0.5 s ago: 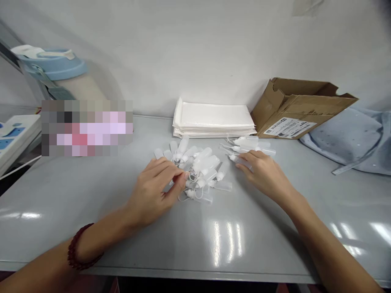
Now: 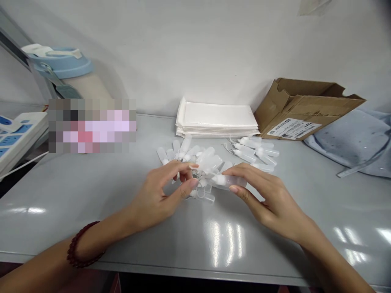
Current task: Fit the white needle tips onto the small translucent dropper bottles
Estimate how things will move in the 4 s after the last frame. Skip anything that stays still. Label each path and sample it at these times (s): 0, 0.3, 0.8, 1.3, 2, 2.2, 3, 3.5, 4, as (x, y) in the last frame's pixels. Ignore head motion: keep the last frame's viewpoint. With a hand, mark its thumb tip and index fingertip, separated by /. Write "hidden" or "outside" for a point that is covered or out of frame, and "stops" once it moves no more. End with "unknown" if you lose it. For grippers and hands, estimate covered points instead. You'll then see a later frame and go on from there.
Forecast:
small translucent dropper bottle: (229, 181) (230, 180) (222, 186) (221, 190) (216, 195) (213, 187) (221, 196) stops
small translucent dropper bottle: (246, 156) (246, 156) (246, 156) (246, 156) (246, 156) (246, 156) (246, 156) (228, 181) (217, 193)
left hand: (193, 180)/(198, 169) (193, 180)/(197, 183) (198, 189)/(203, 191) (200, 193)/(205, 195) (200, 196)/(203, 202) (199, 188)/(201, 193) (194, 176)/(197, 170) (193, 179)/(201, 172) (197, 180)/(197, 191)
right hand: (233, 186)/(223, 179) (234, 186)/(222, 178) (231, 193)/(219, 183) (231, 197)/(217, 187) (229, 198)/(210, 189) (227, 191)/(211, 182) (242, 158)/(239, 153) (230, 183)/(214, 178) (216, 189)/(210, 193)

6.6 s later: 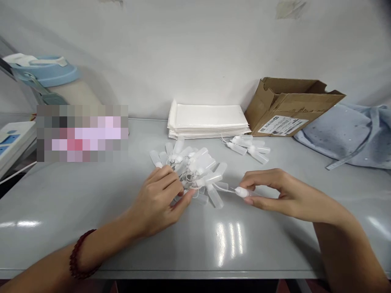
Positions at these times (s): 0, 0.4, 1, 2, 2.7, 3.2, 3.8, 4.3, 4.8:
small translucent dropper bottle: (246, 193) (229, 197) (220, 202) (223, 205) (217, 203) hidden hidden hidden (194, 216)
small translucent dropper bottle: (258, 155) (258, 155) (258, 155) (258, 155) (258, 155) (261, 154) (257, 157) (260, 159) (230, 189)
left hand: (191, 189)/(178, 200) (192, 196)/(198, 189) (194, 203)/(200, 206) (194, 207)/(203, 212) (194, 205)/(201, 211) (182, 177)/(189, 170) (208, 283)/(212, 249) (203, 215)/(202, 210) (186, 183)/(191, 169)
right hand: (245, 199)/(242, 200) (228, 203)/(226, 208) (220, 207)/(214, 208) (217, 212)/(211, 211) (215, 209)/(205, 205) (253, 152)/(253, 148) (253, 157)/(253, 155) (252, 155)/(254, 155) (226, 193)/(222, 189)

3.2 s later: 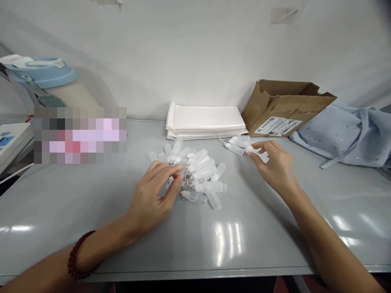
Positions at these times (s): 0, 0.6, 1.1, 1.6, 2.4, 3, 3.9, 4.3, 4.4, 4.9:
small translucent dropper bottle: (258, 154) (254, 157) (258, 159) (228, 188) (219, 198) (219, 202) (213, 201) (207, 181) stops
small translucent dropper bottle: (259, 150) (259, 150) (259, 150) (259, 150) (259, 150) (259, 150) (259, 150) (259, 158) (260, 161) (237, 186)
left hand: (181, 178)/(188, 171) (208, 282)/(212, 248) (202, 215)/(202, 210) (186, 183)/(191, 170) (190, 199)/(198, 202) (190, 204)/(200, 208) (192, 205)/(198, 209) (184, 193)/(189, 193) (182, 192)/(188, 191) (190, 201)/(199, 193)
right hand: (250, 152)/(250, 149) (251, 157)/(251, 156) (250, 156)/(252, 155) (225, 193)/(221, 188) (216, 205)/(210, 201) (215, 207)/(209, 205) (213, 207)/(200, 200) (255, 160)/(248, 153) (257, 162)/(250, 156) (233, 190)/(223, 183)

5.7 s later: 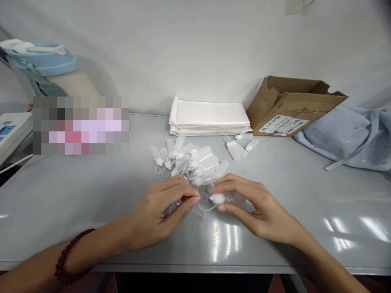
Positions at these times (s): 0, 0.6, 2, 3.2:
small translucent dropper bottle: (227, 199) (222, 201) (198, 204) (198, 204)
small translucent dropper bottle: (233, 151) (233, 151) (233, 151) (223, 185)
left hand: (194, 200)/(201, 205) (197, 204)/(204, 208) (181, 186)/(179, 192) (187, 187)/(192, 174)
right hand: (221, 206)/(211, 196) (219, 210)/(207, 199) (232, 159)/(230, 157) (222, 193)/(217, 184)

